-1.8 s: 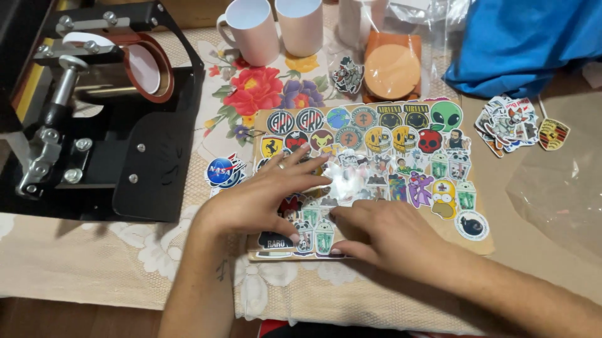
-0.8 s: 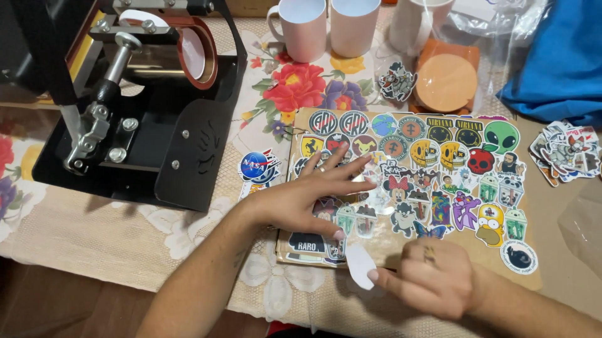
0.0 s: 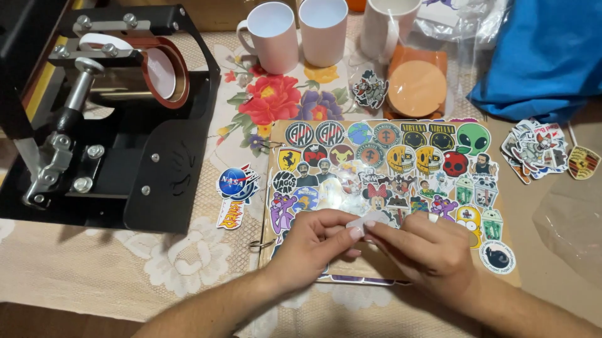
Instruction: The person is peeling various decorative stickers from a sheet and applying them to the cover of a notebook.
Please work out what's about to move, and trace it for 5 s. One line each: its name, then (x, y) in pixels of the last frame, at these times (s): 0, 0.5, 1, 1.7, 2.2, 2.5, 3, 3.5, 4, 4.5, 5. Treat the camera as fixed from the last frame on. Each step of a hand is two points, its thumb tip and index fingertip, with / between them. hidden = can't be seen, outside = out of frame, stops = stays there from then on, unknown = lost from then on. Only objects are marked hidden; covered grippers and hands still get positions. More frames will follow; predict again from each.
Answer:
green drink cup sticker: (358, 226) (364, 229) (366, 227) (378, 227) (390, 193) (538, 144) (542, 145) (547, 146) stops
left hand: (359, 233)/(368, 227) (363, 234)/(370, 226) (360, 231)/(369, 226) (351, 234)/(356, 226) (356, 224)/(363, 213) (333, 198)/(337, 192) (313, 257)/(316, 231) (314, 258)/(316, 234) (316, 255)/(317, 234) (320, 259)/(317, 238) (313, 252)/(312, 244)
right hand: (378, 239)/(371, 223) (380, 229)/(377, 224) (383, 225)/(383, 231) (395, 201)/(382, 201) (410, 187)/(402, 195) (567, 137)/(569, 148) (487, 120)/(478, 145) (348, 250)/(335, 227) (345, 252)/(334, 235) stops

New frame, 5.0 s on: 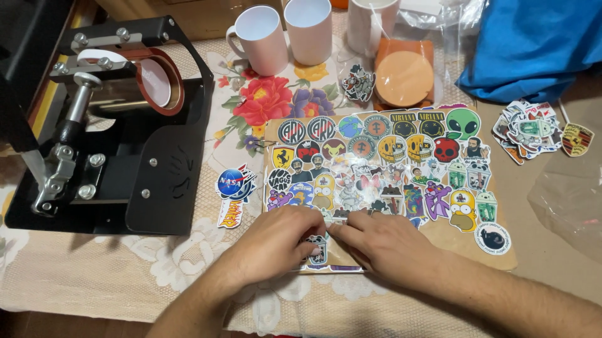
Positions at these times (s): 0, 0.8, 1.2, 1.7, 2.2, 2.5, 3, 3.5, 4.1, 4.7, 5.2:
black-and-white cartoon cup sticker: (318, 251) (352, 221) (351, 209) (350, 214) (351, 203) (338, 189) (365, 198) (531, 144) (543, 144) stops
RARO portrait sticker: (295, 256) (295, 256) (295, 256) (295, 256) (295, 256) (295, 256) (295, 256) (295, 256) (295, 256) (295, 259) (359, 227)
left hand: (311, 246)/(310, 239) (318, 200)/(327, 175) (343, 215)/(356, 213) (348, 218)/(361, 215) (340, 207)/(353, 203) (321, 195)/(323, 188) (317, 194)/(329, 186) (287, 243)/(279, 222) (289, 254)/(282, 232) (283, 241)/(280, 245) (323, 232)/(323, 236)
right hand: (344, 245)/(332, 230) (371, 216)/(367, 223) (364, 223)/(361, 207) (360, 220)/(360, 213) (401, 190)/(388, 199) (380, 193)/(376, 193) (373, 201)/(363, 198) (534, 140)/(560, 156) (333, 247)/(316, 229) (334, 247)/(309, 225) (353, 204)/(349, 227)

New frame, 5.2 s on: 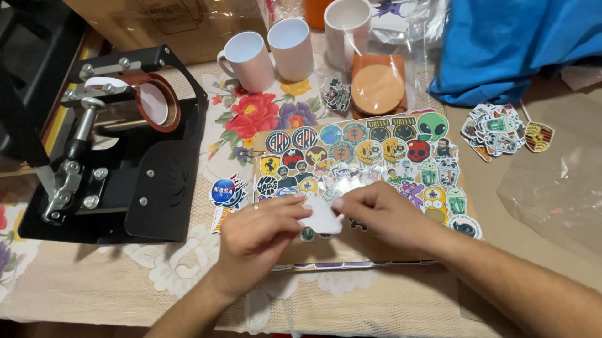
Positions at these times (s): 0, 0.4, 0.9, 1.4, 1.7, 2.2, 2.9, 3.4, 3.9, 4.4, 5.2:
RARO portrait sticker: (321, 215) (365, 191) (362, 192) (362, 198) (359, 199) (360, 200) (363, 194) (363, 199) (373, 210) (375, 226) (473, 127)
left hand: (302, 228)/(302, 231) (337, 182)/(351, 182) (348, 197)/(352, 188) (354, 202)/(363, 193) (353, 201)/(359, 198) (353, 200)/(360, 199) (350, 201)/(357, 196) (350, 203)/(357, 201) (353, 218)/(363, 210) (356, 252)/(363, 241) (326, 187)/(327, 174)
right hand: (334, 205)/(332, 227) (383, 190)/(379, 189) (364, 207)/(367, 196) (372, 207)/(364, 203) (372, 205)/(371, 205) (372, 208)/(372, 207) (364, 212)/(367, 203) (372, 207)/(371, 206) (409, 162)/(414, 193) (382, 194)/(367, 189) (481, 131)/(493, 148)

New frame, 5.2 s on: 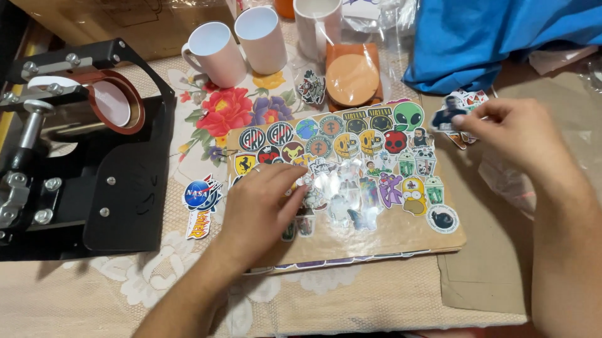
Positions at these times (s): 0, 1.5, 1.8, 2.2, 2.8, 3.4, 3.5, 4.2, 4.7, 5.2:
RARO portrait sticker: (450, 116) (474, 122) stops
gray and brown cartoon cup sticker: (305, 224) (306, 222) (332, 234) (329, 217) (326, 216) (324, 211) (323, 213) (330, 214) (331, 215) (331, 210)
left hand: (305, 186)/(306, 172) (308, 265)/(306, 173) (329, 223)/(334, 219) (327, 220)/(324, 207) (326, 218)/(322, 196) (320, 214)/(313, 186) (321, 215)/(314, 188) (323, 217)/(315, 188) (325, 222)/(313, 195) (326, 246)/(325, 241)
right hand: (458, 120)/(469, 136) (319, 226)/(319, 224) (346, 234)/(341, 235) (330, 233)/(329, 213) (343, 219)/(338, 212) (349, 214)/(337, 205) (343, 219)/(330, 207) (345, 206)/(344, 212) (356, 194)/(364, 199) (355, 187)/(347, 208)

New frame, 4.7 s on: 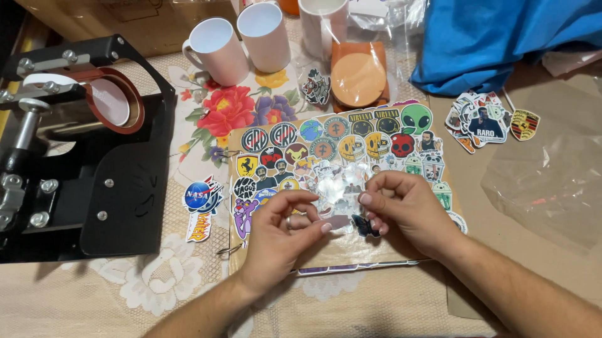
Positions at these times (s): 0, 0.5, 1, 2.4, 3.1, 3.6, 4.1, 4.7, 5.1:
gray and brown cartoon cup sticker: (336, 223) (336, 218) (485, 119) stops
blue butterfly sticker: (367, 224) (367, 224) (367, 224) (367, 224) (366, 226) (364, 221) (368, 227) (332, 233) (324, 217)
left hand: (329, 227)/(317, 199) (330, 255)/(329, 249) (294, 194)/(300, 172) (335, 261)/(332, 184) (338, 264)/(332, 184) (337, 264)/(332, 188) (337, 263)/(333, 189) (330, 236)/(332, 223) (327, 224)/(323, 214)
right hand: (361, 198)/(369, 203) (360, 192)/(351, 212) (487, 118)/(511, 132) (368, 245)/(359, 217) (366, 242)/(359, 215) (358, 227)/(362, 222) (370, 218)/(374, 222) (359, 234)/(351, 234) (340, 227)/(337, 215)

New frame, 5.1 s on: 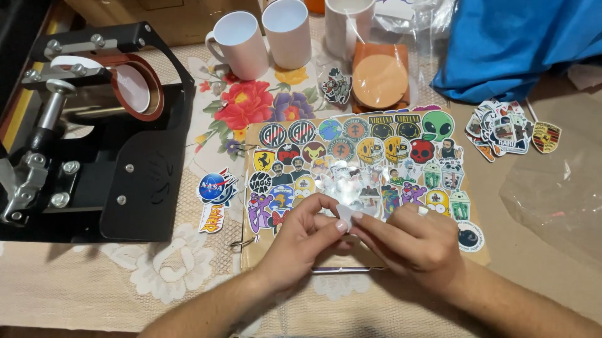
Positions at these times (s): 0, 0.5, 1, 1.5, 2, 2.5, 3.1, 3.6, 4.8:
blue butterfly sticker: (346, 218) (349, 221) (345, 214) (348, 224) (350, 219) (336, 227) (466, 124) (512, 133) (512, 133)
round black-and-white sticker: (468, 237) (468, 237) (468, 237) (468, 237) (468, 237) (468, 237) (468, 237) (468, 237) (477, 259)
left hand: (345, 225)/(341, 215) (348, 224)/(358, 226) (337, 215)/(348, 215) (346, 226)/(353, 231) (341, 217)/(349, 227) (337, 228)/(342, 225) (334, 214)/(339, 186) (347, 231)/(350, 193) (349, 227)/(353, 196)
right hand: (359, 229)/(358, 216) (358, 231)/(363, 227) (380, 221)/(382, 224) (367, 229)/(362, 224) (374, 219)/(370, 225) (387, 199)/(375, 180) (479, 129)/(482, 140) (459, 232)/(446, 210) (503, 265)/(494, 261)

